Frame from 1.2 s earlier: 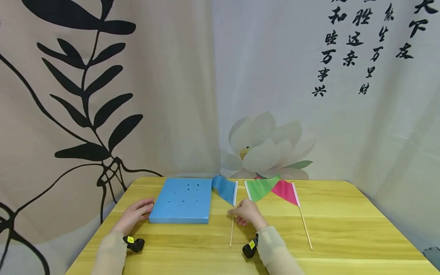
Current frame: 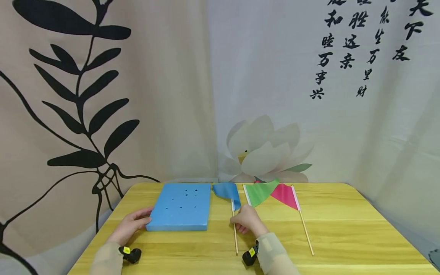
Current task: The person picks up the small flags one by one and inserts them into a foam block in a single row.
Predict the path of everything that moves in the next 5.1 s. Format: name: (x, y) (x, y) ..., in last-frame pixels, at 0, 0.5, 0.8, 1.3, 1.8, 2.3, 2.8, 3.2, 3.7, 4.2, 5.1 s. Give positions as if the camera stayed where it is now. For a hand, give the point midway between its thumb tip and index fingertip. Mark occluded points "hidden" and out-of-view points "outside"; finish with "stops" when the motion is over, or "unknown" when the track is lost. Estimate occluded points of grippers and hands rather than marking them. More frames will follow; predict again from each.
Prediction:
blue flag on a stick: (231, 193) (232, 192) (233, 191) (234, 176) (242, 161) (241, 145) (224, 143) (213, 147) (195, 154) (191, 161) (182, 180)
right hand: (230, 224) (231, 221) (231, 214) (230, 201) (229, 187) (215, 173) (195, 167) (183, 172) (171, 179) (169, 182) (179, 196)

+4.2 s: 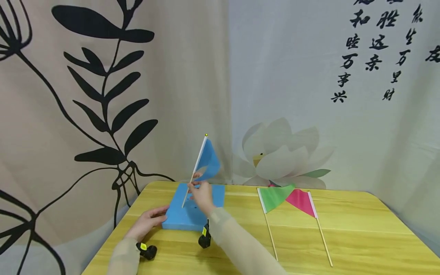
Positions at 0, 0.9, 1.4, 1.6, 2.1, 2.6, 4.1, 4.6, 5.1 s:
blue flag on a stick: (206, 162) (197, 180) stops
green flag on a stick: (271, 197) (271, 197) (271, 197) (271, 197) (271, 197) (280, 198) (282, 195) (281, 194) (279, 186)
right hand: (184, 182) (194, 196) (239, 194) (255, 203) (267, 222) (265, 225) (270, 218) (268, 216) (267, 209)

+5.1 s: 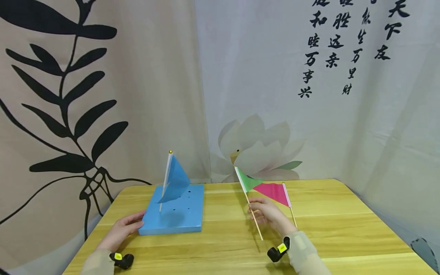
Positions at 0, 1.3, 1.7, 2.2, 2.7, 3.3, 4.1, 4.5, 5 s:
green flag on a stick: (247, 182) (257, 138) (237, 143) (220, 145) (209, 152) (200, 153) (194, 165) stops
right hand: (244, 204) (230, 167) (209, 173) (191, 176) (182, 181) (180, 185) (176, 189) (202, 186) (253, 185)

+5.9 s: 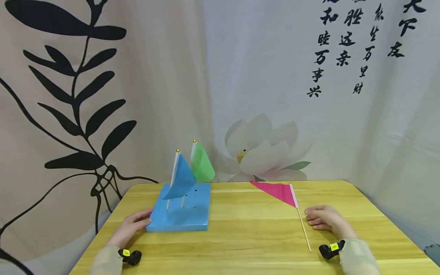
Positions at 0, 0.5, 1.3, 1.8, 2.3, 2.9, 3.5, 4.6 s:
pink flag on a stick: (283, 192) (284, 193) (275, 195) (273, 194) (276, 192) (275, 186) (278, 163) (270, 150)
right hand: (301, 212) (296, 216) (297, 219) (298, 218) (297, 215) (297, 208) (288, 190) (250, 175)

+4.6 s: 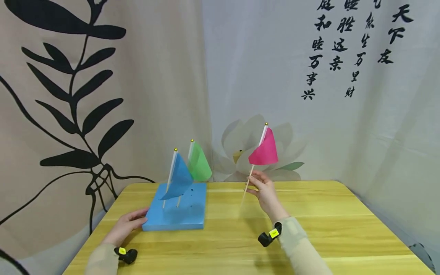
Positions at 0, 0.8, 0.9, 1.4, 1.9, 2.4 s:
pink flag on a stick: (265, 150) (251, 151) (251, 151) (236, 151) (227, 151) (215, 151)
right hand: (246, 175) (223, 175) (220, 175) (206, 175) (200, 175) (192, 181)

